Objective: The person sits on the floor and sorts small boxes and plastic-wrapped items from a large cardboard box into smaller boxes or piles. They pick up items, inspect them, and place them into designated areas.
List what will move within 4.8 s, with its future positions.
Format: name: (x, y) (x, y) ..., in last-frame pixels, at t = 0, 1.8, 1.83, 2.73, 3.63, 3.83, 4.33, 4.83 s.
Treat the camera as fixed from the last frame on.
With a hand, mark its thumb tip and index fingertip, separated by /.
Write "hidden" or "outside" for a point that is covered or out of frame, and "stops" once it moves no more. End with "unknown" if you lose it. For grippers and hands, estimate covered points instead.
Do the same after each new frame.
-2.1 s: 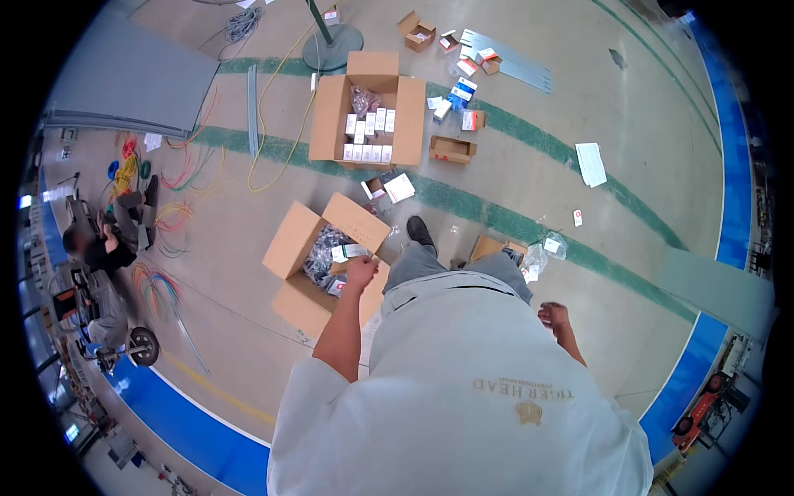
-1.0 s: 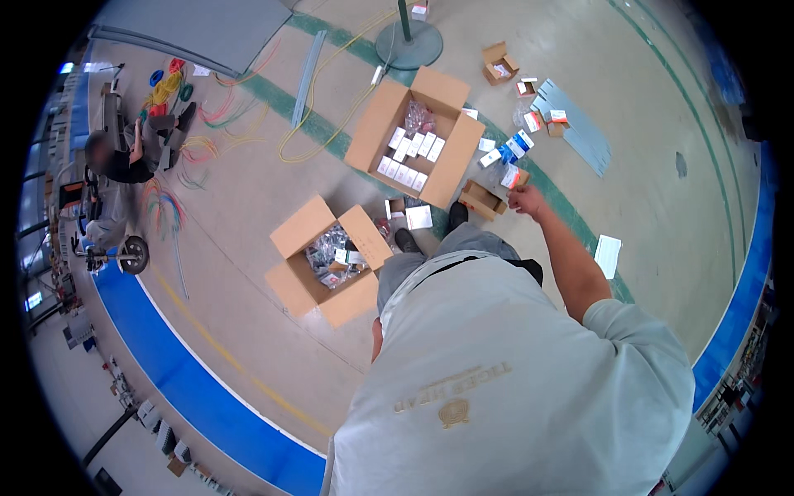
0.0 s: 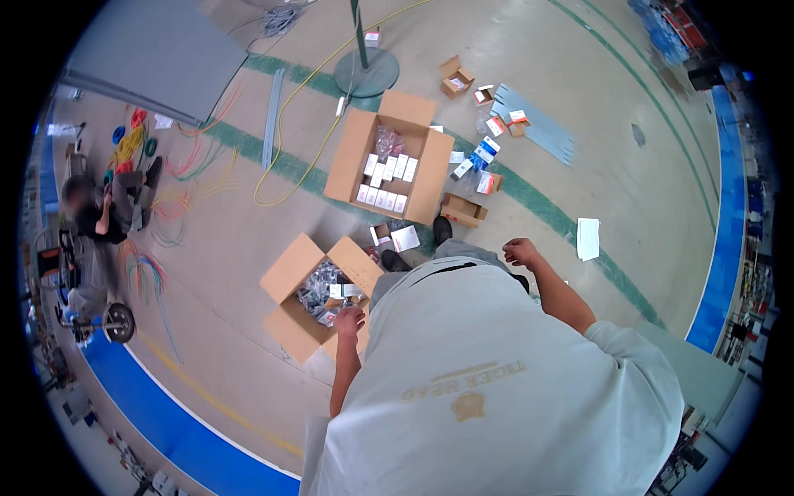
left hand: (358, 307)/(358, 308) (390, 315)/(391, 319) (395, 318)/(396, 323) (438, 207)/(422, 201) (413, 187)/(409, 184) stops
right hand: (502, 247)/(502, 250) (538, 239)/(537, 241) (537, 233)/(536, 235) (487, 176)/(487, 172) (435, 152)/(430, 128) (439, 154)/(433, 128) (442, 127)/(445, 126) (440, 128)/(442, 118)

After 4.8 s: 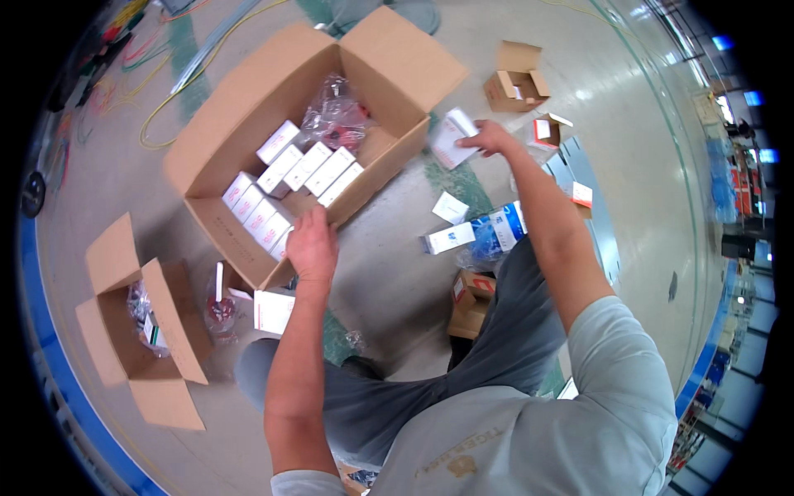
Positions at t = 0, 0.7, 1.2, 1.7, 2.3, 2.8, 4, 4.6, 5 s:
large cardboard carton of white boxes: (308, 151) (304, 152) (312, 162) (305, 163) (317, 167) (311, 164) (327, 154) (312, 159) (309, 161)
pair of white product boxes: (274, 311) (274, 311) (274, 311) (274, 311) (274, 311) (283, 306) (293, 322) (292, 367) (297, 379)
left hand: (336, 226)/(325, 214) (339, 227)/(334, 216) (334, 255)/(336, 240) (333, 251)/(332, 233) (241, 305)/(246, 301) (283, 312)/(269, 294) (311, 333)/(282, 324) (311, 366)/(272, 378) (245, 323)/(221, 317)
right hand: (457, 142)/(469, 131) (384, 183)/(375, 153) (384, 222)/(388, 201) (380, 217)/(382, 195) (380, 212)/(377, 187) (384, 209)/(380, 184) (386, 198)/(377, 175) (378, 209)/(371, 179) (368, 229)/(374, 193)

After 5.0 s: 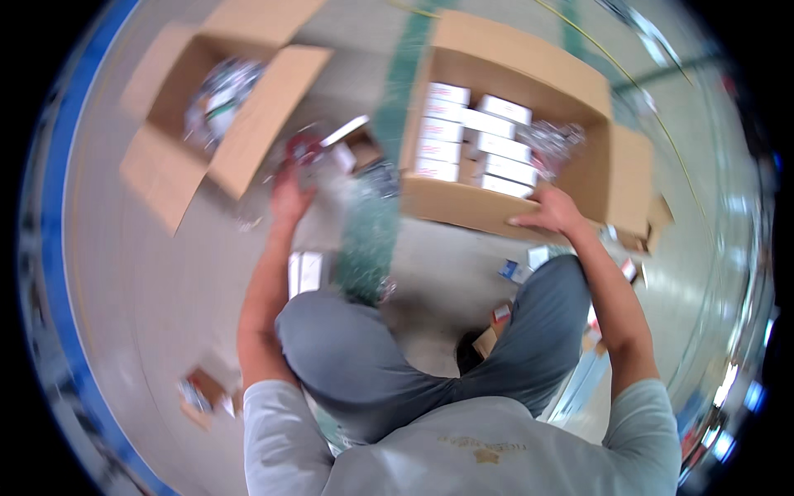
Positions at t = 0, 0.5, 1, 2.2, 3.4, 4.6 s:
large cardboard carton of white boxes: (515, 139) (519, 145) (522, 145) (527, 150) (513, 149) (520, 148)
red ring part in clear plastic bag: (303, 149) (314, 151) (337, 161) (514, 152) (485, 101) (485, 180)
left hand: (313, 187)/(296, 160) (319, 170)/(302, 146) (336, 169)/(330, 156) (513, 154)/(487, 127) (483, 113)/(457, 86) (484, 184)/(465, 170)

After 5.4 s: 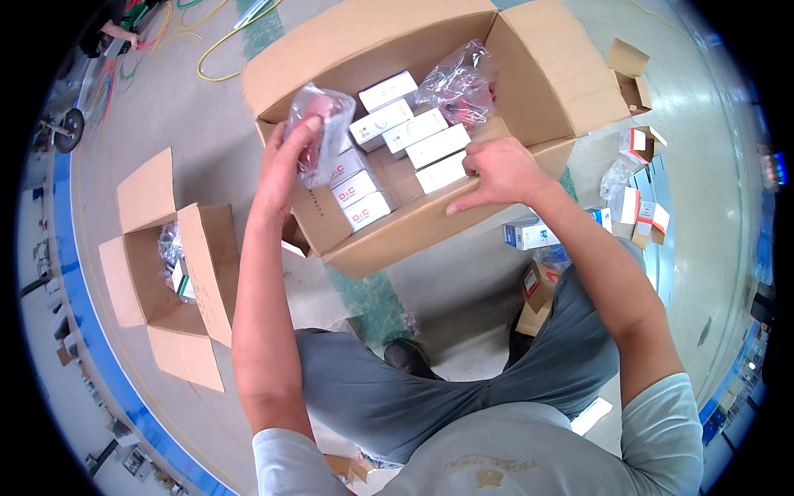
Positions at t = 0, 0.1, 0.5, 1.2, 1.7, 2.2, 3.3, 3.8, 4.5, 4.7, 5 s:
large cardboard carton of white boxes: (416, 134) (414, 133) (412, 137) (413, 143) (413, 139) (418, 132) (433, 175) (436, 142) (428, 135) (430, 130) (432, 128)
pair of white product boxes: (325, 322) (325, 322) (325, 322) (325, 322) (325, 322) (325, 322) (325, 322) (325, 322) (350, 347) (350, 344) (339, 248)
red ring part in clear plastic bag: (318, 130) (293, 129) (273, 123) (279, 120) (284, 118) (286, 117) (349, 154) (356, 147) stops
left hand: (316, 122)/(308, 123) (284, 117)/(283, 118) (278, 121)/(253, 123) (293, 123)/(261, 122) (297, 123)/(265, 121) (299, 123)/(265, 121) (344, 158)/(325, 131) (278, 281)/(250, 269) (348, 341)/(317, 337) (346, 340)/(312, 322) (336, 255)/(268, 205)
right hand: (454, 213)/(484, 177) (454, 213)/(485, 177) (457, 214)/(486, 177) (464, 221)/(472, 185) (461, 220)/(472, 184) (461, 221)/(470, 182) (459, 204)/(463, 158) (457, 220)/(476, 182) (455, 220)/(468, 180) (455, 218)/(465, 177) (451, 205)/(458, 168)

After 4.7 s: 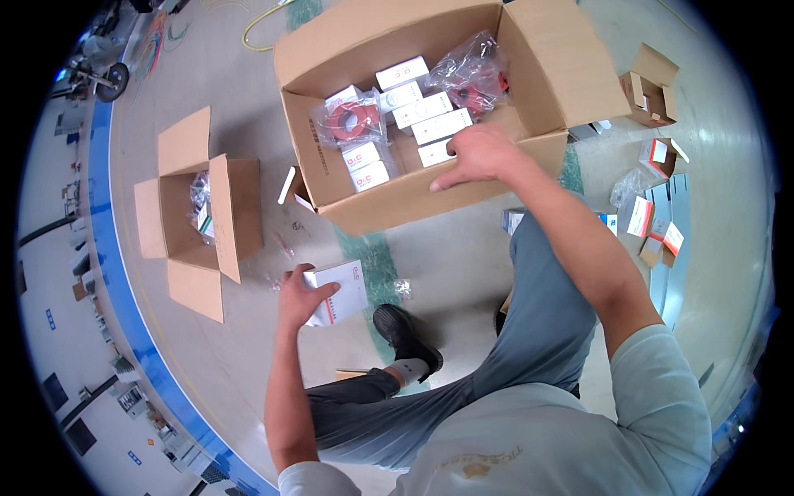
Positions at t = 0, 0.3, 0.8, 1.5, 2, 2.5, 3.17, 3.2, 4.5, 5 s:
large cardboard carton of white boxes: (428, 109) (431, 111) (444, 125) (449, 117) (451, 121) (442, 123) (463, 146) stops
pair of white product boxes: (336, 293) (313, 193) (460, 93) (475, 89) stops
blue and white product box: (512, 221) (512, 221) (512, 221) (512, 221) (512, 221) (525, 224) (503, 179) (501, 183) (458, 183) (445, 183)
left hand: (333, 289)/(309, 269) (312, 198)/(270, 156) (417, 190)/(390, 148) (410, 180)/(389, 168) (411, 179)/(391, 169) (411, 181)/(388, 169) (428, 190)/(403, 115) (434, 194)/(415, 122) (410, 174)/(461, 212) (411, 175)/(452, 218)
right hand: (442, 191)/(462, 157) (439, 178)/(454, 147) (476, 113)/(489, 112) (594, 175)/(601, 171) (562, 208)/(570, 183) (530, 226)/(532, 207) (545, 159)/(520, 150) (541, 160)/(515, 151) (515, 144)/(479, 159) (481, 144)/(466, 162)

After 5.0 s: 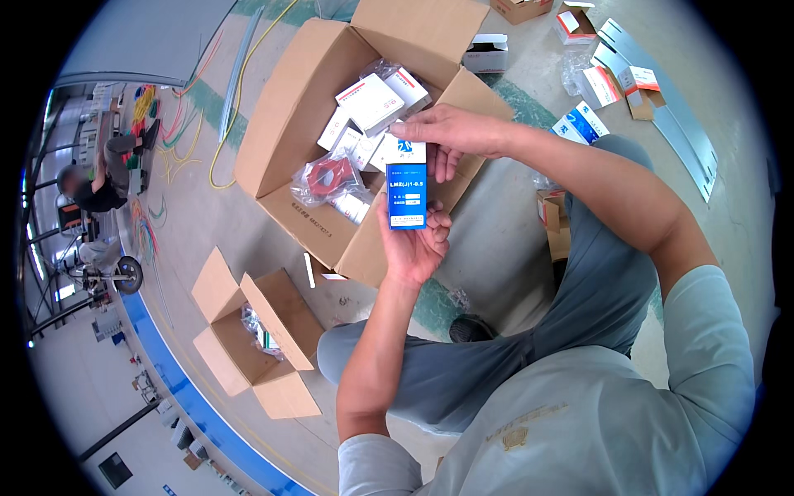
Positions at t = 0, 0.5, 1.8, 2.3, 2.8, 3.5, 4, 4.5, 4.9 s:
blue and white product box: (406, 181) (406, 181) (406, 181) (406, 180) (407, 180) (414, 177) (405, 158) (407, 165) (410, 168)
right hand: (394, 130)/(406, 153) (392, 131)/(406, 155) (390, 131)/(409, 155) (391, 131)/(409, 155) (390, 130)/(410, 154) (393, 120)/(410, 149) (406, 137)/(399, 112) (443, 151)/(386, 120) (447, 155)/(384, 128)

